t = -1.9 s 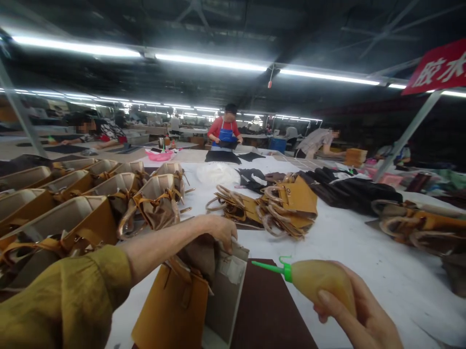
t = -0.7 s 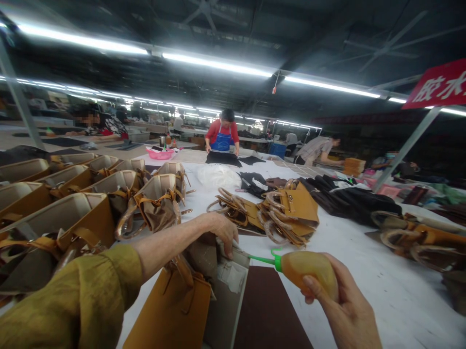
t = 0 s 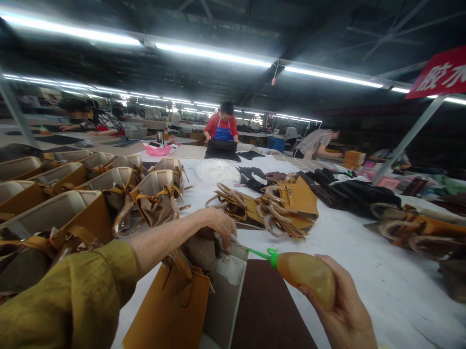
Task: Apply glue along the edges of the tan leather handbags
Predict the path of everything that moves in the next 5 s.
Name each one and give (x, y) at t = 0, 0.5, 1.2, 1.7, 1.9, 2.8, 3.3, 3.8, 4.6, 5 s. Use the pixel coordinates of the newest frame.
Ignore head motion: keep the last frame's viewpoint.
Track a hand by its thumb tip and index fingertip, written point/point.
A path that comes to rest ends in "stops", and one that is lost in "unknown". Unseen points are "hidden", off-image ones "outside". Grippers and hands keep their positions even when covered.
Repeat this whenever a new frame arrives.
glue squeeze bottle with green nozzle: (302, 274) (301, 280) (311, 273) (301, 268) (300, 265) (300, 273) (298, 278) (292, 296) (284, 328) (284, 330)
tan leather handbag: (188, 293) (188, 294) (194, 283) (196, 287) (196, 286) (197, 290) (197, 296) (197, 303) (194, 306) (191, 339)
left hand: (228, 254)/(230, 250) (227, 253)/(230, 249) (226, 240)/(230, 237) (227, 244)/(230, 239) (228, 245)/(231, 240) (227, 247)/(232, 241) (227, 252)/(232, 243) (229, 253)/(233, 246) (224, 273)/(230, 263) (215, 296)/(220, 285)
right hand: (306, 283)/(317, 262) (304, 289)/(315, 268) (319, 278)/(320, 259) (307, 273)/(313, 256) (306, 269)/(312, 252) (304, 279)/(310, 261) (301, 285)/(307, 266) (295, 301)/(299, 281) (286, 333)/(290, 308) (287, 326)/(291, 310)

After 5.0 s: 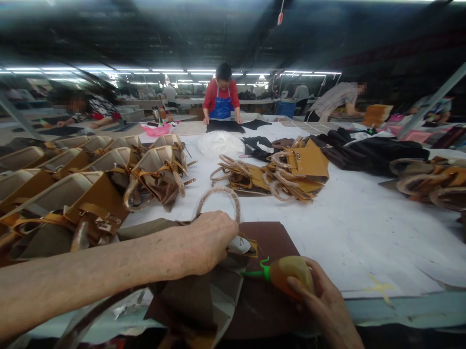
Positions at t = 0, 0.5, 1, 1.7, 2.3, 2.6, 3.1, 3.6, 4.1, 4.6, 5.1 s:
glue squeeze bottle with green nozzle: (289, 275) (289, 290) (291, 284) (295, 258) (285, 250) (285, 259) (285, 263) (286, 275) (286, 280) (285, 279) (285, 285)
tan leather handbag: (199, 286) (196, 299) (195, 301) (202, 261) (203, 274) (203, 274) (202, 277) (202, 280) (202, 284) stops
left hand: (220, 252)/(225, 243) (210, 267)/(221, 257) (204, 273)/(217, 263) (215, 225)/(216, 217) (221, 243)/(223, 235) (220, 246)/(223, 238) (219, 248)/(223, 240) (219, 253)/(224, 245) (217, 261)/(223, 251) stops
right hand: (291, 273)/(296, 260) (292, 290)/(298, 274) (292, 287)/(301, 273) (300, 259)/(304, 248) (288, 250)/(293, 240) (286, 258)/(293, 245) (287, 259)/(292, 249) (287, 272)/(294, 260) (290, 281)/(294, 270) (287, 275)/(292, 270) (286, 281)/(291, 274)

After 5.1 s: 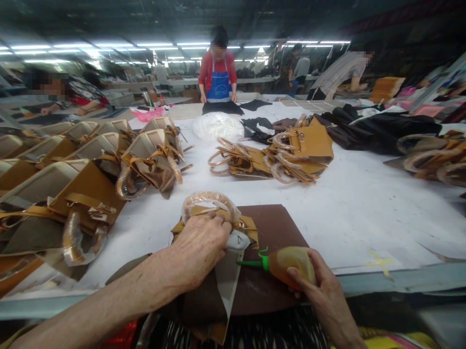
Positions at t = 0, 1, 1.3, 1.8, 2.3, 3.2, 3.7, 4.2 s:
glue squeeze bottle with green nozzle: (288, 267) (291, 302) (293, 312) (296, 328) (296, 327) (297, 333) (294, 324) (291, 316)
tan leather handbag: (204, 272) (209, 272) (210, 271) (215, 271) (215, 271) (212, 272) stops
right hand: (291, 263)/(294, 255) (291, 297)/(297, 282) (293, 309)/(296, 291) (295, 322)/(297, 306) (299, 318)/(294, 314) (303, 320)/(294, 322) unknown

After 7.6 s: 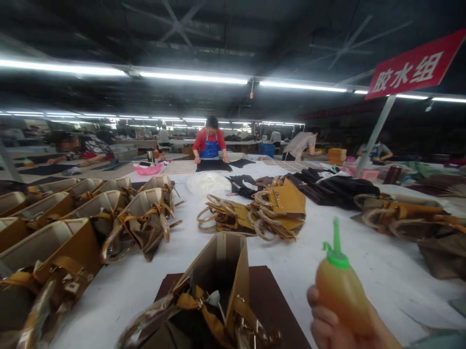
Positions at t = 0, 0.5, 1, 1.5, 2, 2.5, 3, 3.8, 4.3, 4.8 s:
glue squeeze bottle with green nozzle: (341, 291) (239, 216) (240, 232) (241, 229) (253, 249) (253, 246) (258, 247) (255, 247) (252, 246) (258, 243)
tan leather handbag: (211, 301) (204, 297) (213, 284) (211, 285) (208, 297) (209, 298) (212, 296) (213, 292) (217, 287) (216, 287)
right hand: (324, 275)/(312, 268) (251, 209)/(234, 218) (249, 224)/(235, 227) (249, 222)/(236, 226) (262, 236)/(239, 246) (262, 232)/(241, 244) (265, 235)/(244, 248) (259, 235)/(243, 245) (257, 235)/(242, 245) (264, 233)/(246, 242)

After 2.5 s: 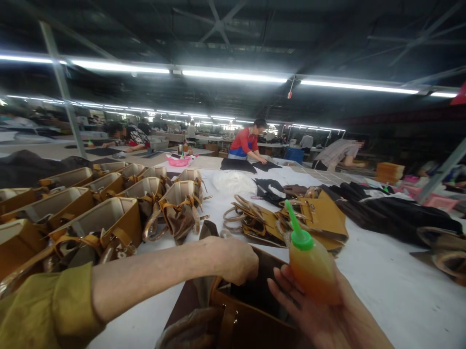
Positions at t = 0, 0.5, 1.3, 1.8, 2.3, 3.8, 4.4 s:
glue squeeze bottle with green nozzle: (312, 268) (318, 270) (313, 269) (310, 267) (316, 265) (361, 332) (342, 319)
tan leather handbag: (246, 305) (250, 305) (247, 299) (250, 295) (250, 294) (207, 329) (201, 333)
left hand: (237, 277)/(243, 284) (249, 280)/(233, 272) (249, 281)/(231, 250) (244, 264)/(237, 258) (236, 260)/(244, 246) (250, 312)/(247, 293) (246, 306)/(248, 298)
right hand: (324, 254)/(297, 262) (326, 258)/(300, 266) (318, 256)/(297, 262) (316, 256)/(296, 262) (323, 255)/(300, 260) (369, 338)/(368, 307) (348, 320)/(351, 300)

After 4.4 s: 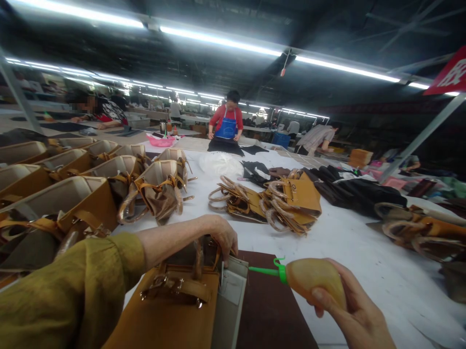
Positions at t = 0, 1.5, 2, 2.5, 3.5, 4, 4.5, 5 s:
glue squeeze bottle with green nozzle: (312, 281) (303, 297) (303, 297) (301, 299) (298, 300) (298, 334) outside outside
tan leather handbag: (183, 302) (186, 304) (186, 305) (186, 307) hidden (182, 321) (180, 325) (185, 323)
right hand: (318, 282)/(321, 264) (307, 304)/(310, 279) (308, 304)/(314, 280) (307, 303)/(311, 281) (304, 307)/(308, 282) (302, 341)/(305, 307) outside/(301, 337) outside/(302, 336)

